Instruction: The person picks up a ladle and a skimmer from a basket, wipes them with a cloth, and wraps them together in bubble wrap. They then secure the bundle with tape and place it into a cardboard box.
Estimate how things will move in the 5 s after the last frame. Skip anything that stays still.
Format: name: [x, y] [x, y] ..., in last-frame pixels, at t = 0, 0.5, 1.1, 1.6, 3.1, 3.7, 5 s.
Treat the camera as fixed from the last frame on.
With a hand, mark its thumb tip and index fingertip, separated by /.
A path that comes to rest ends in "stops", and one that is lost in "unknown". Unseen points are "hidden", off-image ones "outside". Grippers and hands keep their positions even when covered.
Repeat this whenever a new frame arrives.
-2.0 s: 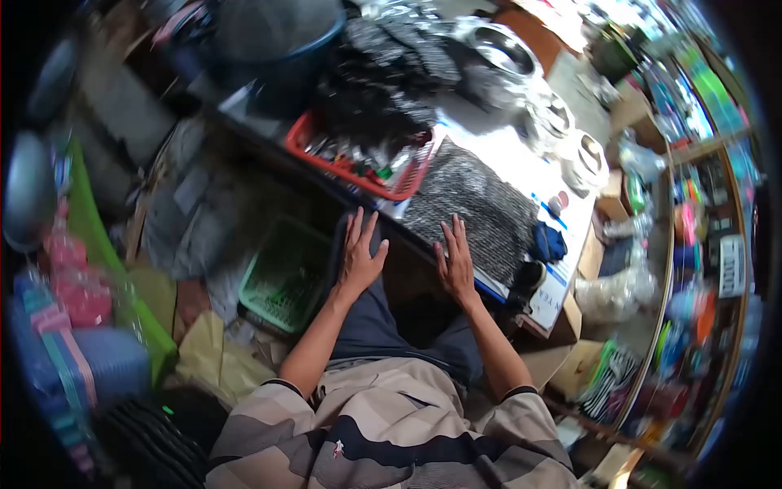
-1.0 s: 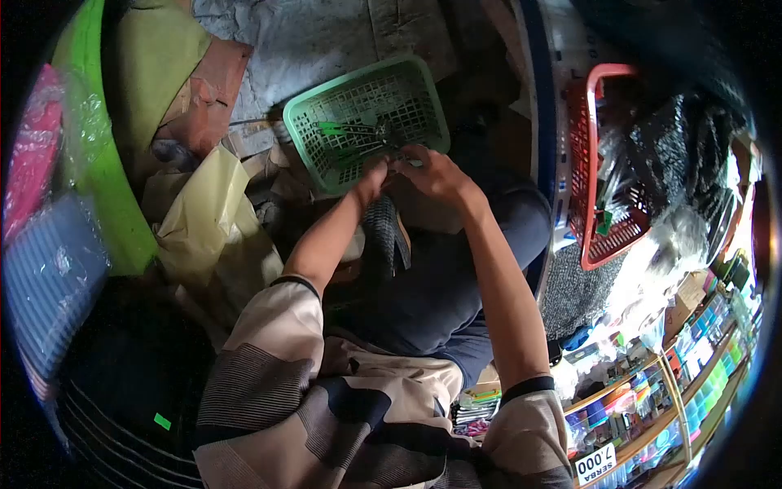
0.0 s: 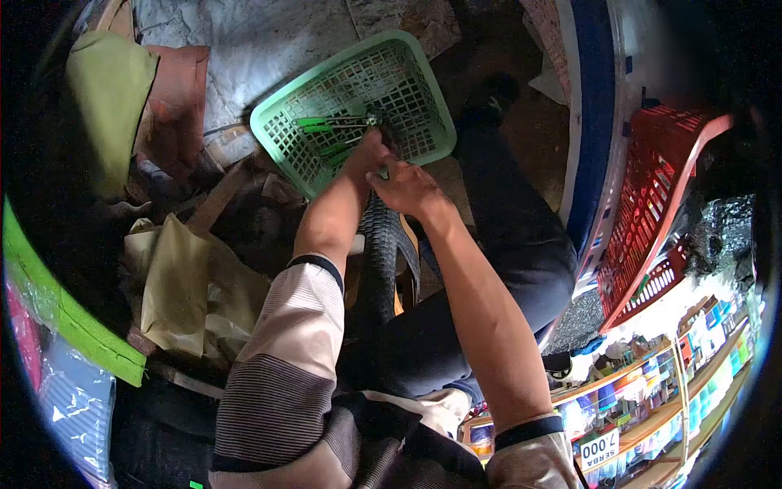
green-handled metal skimmer: [348, 142] [393, 165] [338, 89] [355, 217] [527, 435] [522, 431] [556, 411]
green-handled metal ladle: [336, 122] [336, 122] [336, 122] [356, 198] [523, 450] [519, 437] [539, 416]
blue cloth: [589, 343] [589, 343] [589, 343] [589, 343] [589, 343] [589, 343] [563, 434]
left hand: [397, 137]/[398, 139] [392, 169]/[402, 179] [388, 126]/[395, 122] [377, 200]/[367, 181] [497, 488]/[514, 488] [511, 436]/[497, 432] [523, 436]/[514, 432]
right hand: [368, 174]/[383, 157] [400, 162]/[411, 159] [402, 127]/[414, 128] [486, 314]/[494, 306] [514, 440]/[515, 436] [528, 446]/[534, 443] [552, 441]/[562, 440]

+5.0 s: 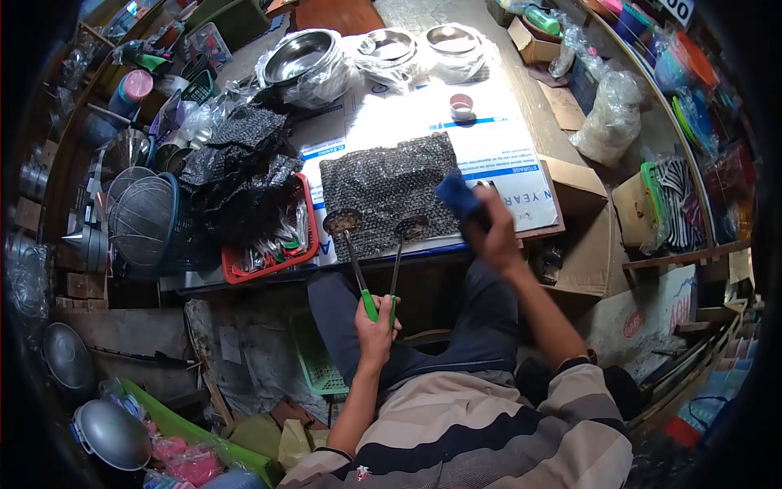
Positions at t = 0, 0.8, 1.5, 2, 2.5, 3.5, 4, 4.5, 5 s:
green-handled metal skimmer: [357, 267] [364, 285] [349, 275] [307, 276] [317, 271] [382, 297] [362, 269] [375, 302] [398, 295]
green-handled metal ladle: [397, 269] [412, 304] [408, 260] [339, 267] [350, 268] [401, 313] [398, 355] [420, 331] [429, 339]
blue cloth: [459, 198] [417, 244] [391, 293] [374, 321] [368, 324] [402, 245] [385, 295] [414, 259] [419, 234]
left hand: [387, 295]/[382, 305] [402, 315]/[393, 324] [395, 310]/[387, 303] [361, 302]/[340, 293] [331, 305]/[354, 304] [392, 323]/[404, 339] [394, 325]/[397, 338] [398, 330]/[396, 343] [422, 331]/[416, 340]
right hand: [463, 216]/[469, 192] [434, 271]/[428, 236] [419, 314]/[403, 276] [403, 347]/[382, 319] [399, 349]/[377, 316] [416, 259]/[418, 230] [396, 325]/[389, 305] [410, 261]/[415, 262] [416, 257]/[436, 229]

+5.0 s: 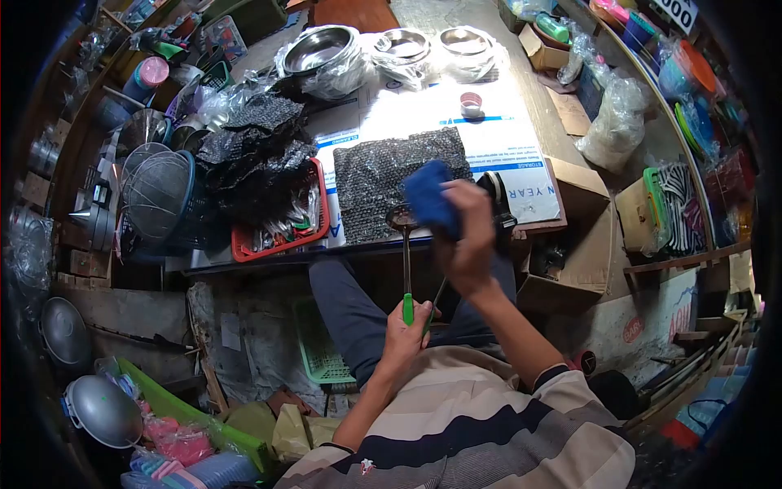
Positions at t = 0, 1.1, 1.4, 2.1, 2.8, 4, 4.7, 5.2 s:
green-handled metal skimmer: [407, 267] [402, 289] [385, 250] [391, 260] [396, 280] [403, 277] [393, 261] [416, 259]
green-handled metal ladle: [437, 297] [407, 288] [406, 249] [392, 248] [402, 277] [426, 273] [409, 257] [429, 258]
blue cloth: [431, 197] [388, 251] [373, 285] [385, 315] [400, 218] [470, 192] [498, 138] [495, 142]
left hand: [428, 302]/[422, 313] [416, 317]/[419, 304] [401, 312]/[395, 297] [396, 315]/[390, 291] [401, 320]/[401, 318] [413, 315]/[411, 311] [403, 295]/[402, 279] [426, 294]/[422, 281]
right hand: [427, 218]/[447, 190] [409, 269]/[400, 231] [398, 296]/[385, 262] [390, 336]/[380, 305] [421, 227]/[401, 193] [472, 167]/[460, 177] [494, 166]/[495, 153] [430, 250]/[437, 243]

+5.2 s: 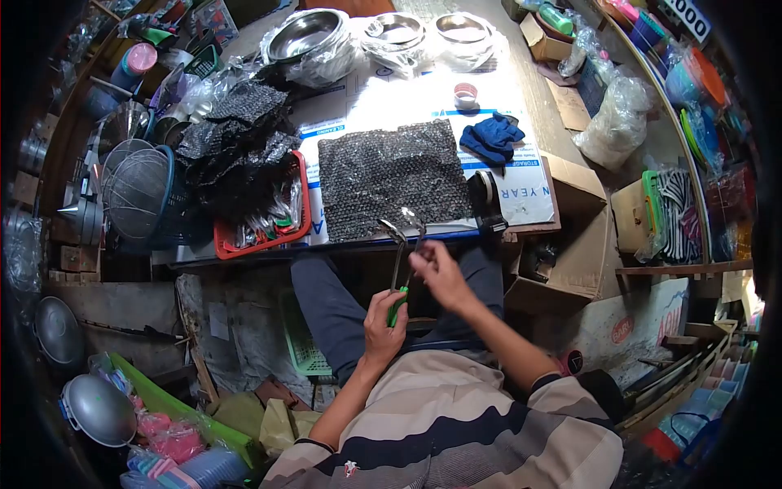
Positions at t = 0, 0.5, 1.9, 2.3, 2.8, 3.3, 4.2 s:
green-handled metal skimmer: [397, 269] [370, 277] [392, 262] [371, 280] [367, 295] [373, 305] [366, 267]
green-handled metal ladle: [411, 268] [413, 262] [396, 264] [374, 282] [370, 298] [376, 308] [364, 262]
left hand: [406, 306]/[402, 293] [378, 297]/[373, 282] [403, 298]/[393, 277] [374, 278]/[386, 269] [357, 279]/[366, 269] [362, 280]/[372, 274] [359, 261]/[384, 267]
right hand: [412, 259]/[420, 249] [407, 275]/[412, 248] [398, 281]/[399, 258] [382, 308]/[379, 285] [387, 322]/[390, 305] [400, 302]/[396, 289] [425, 258]/[414, 250]

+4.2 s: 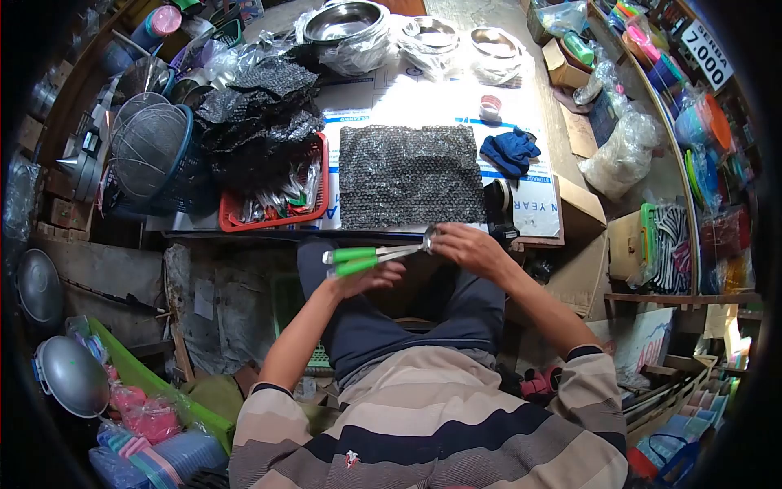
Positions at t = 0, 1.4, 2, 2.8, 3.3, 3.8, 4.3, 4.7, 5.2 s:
green-handled metal skimmer: [386, 256] [402, 215] [408, 213] [409, 211] [409, 209] [412, 217] [413, 223] hidden hidden
green-handled metal ladle: [385, 249] [401, 211] [408, 210] [409, 209] [409, 207] [412, 214] [414, 221] hidden hidden
left hand: [378, 249]/[399, 259] [381, 223]/[384, 204] [382, 221]/[387, 214] [383, 220]/[383, 213] [381, 214]/[382, 207] [379, 218]/[384, 211] [385, 214]/[383, 212] [383, 207]/[379, 206] [393, 222]/[396, 207]
right hand: [447, 253]/[436, 244] [447, 220]/[445, 217] [446, 225]/[442, 223] [439, 222]/[440, 220] [439, 219]/[441, 219] [443, 226]/[442, 220] [445, 222]/[444, 218] [439, 207]/[436, 197] [434, 206]/[438, 193]

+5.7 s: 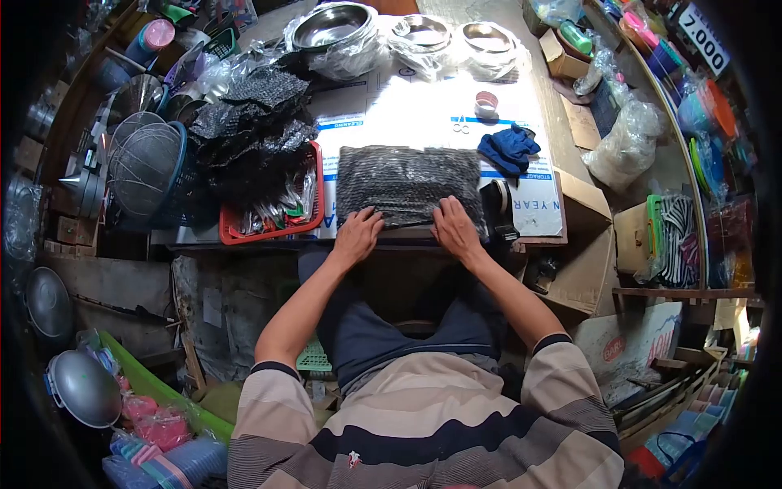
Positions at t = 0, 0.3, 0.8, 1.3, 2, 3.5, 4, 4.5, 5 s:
left hand: [382, 225]/[382, 215] [369, 229]/[368, 216] [377, 219]/[379, 211] [372, 209]/[375, 199] [375, 224]/[375, 210] [385, 252]/[386, 230] [377, 218]/[381, 208] [387, 227]/[389, 212] [389, 237]/[388, 216]
right hand: [434, 224]/[440, 215] [425, 223]/[431, 210] [424, 208]/[425, 195] [424, 211]/[419, 194] [425, 212]/[424, 210] [436, 215]/[436, 211] [441, 211]/[441, 199] [435, 219]/[431, 203] [433, 227]/[430, 211]

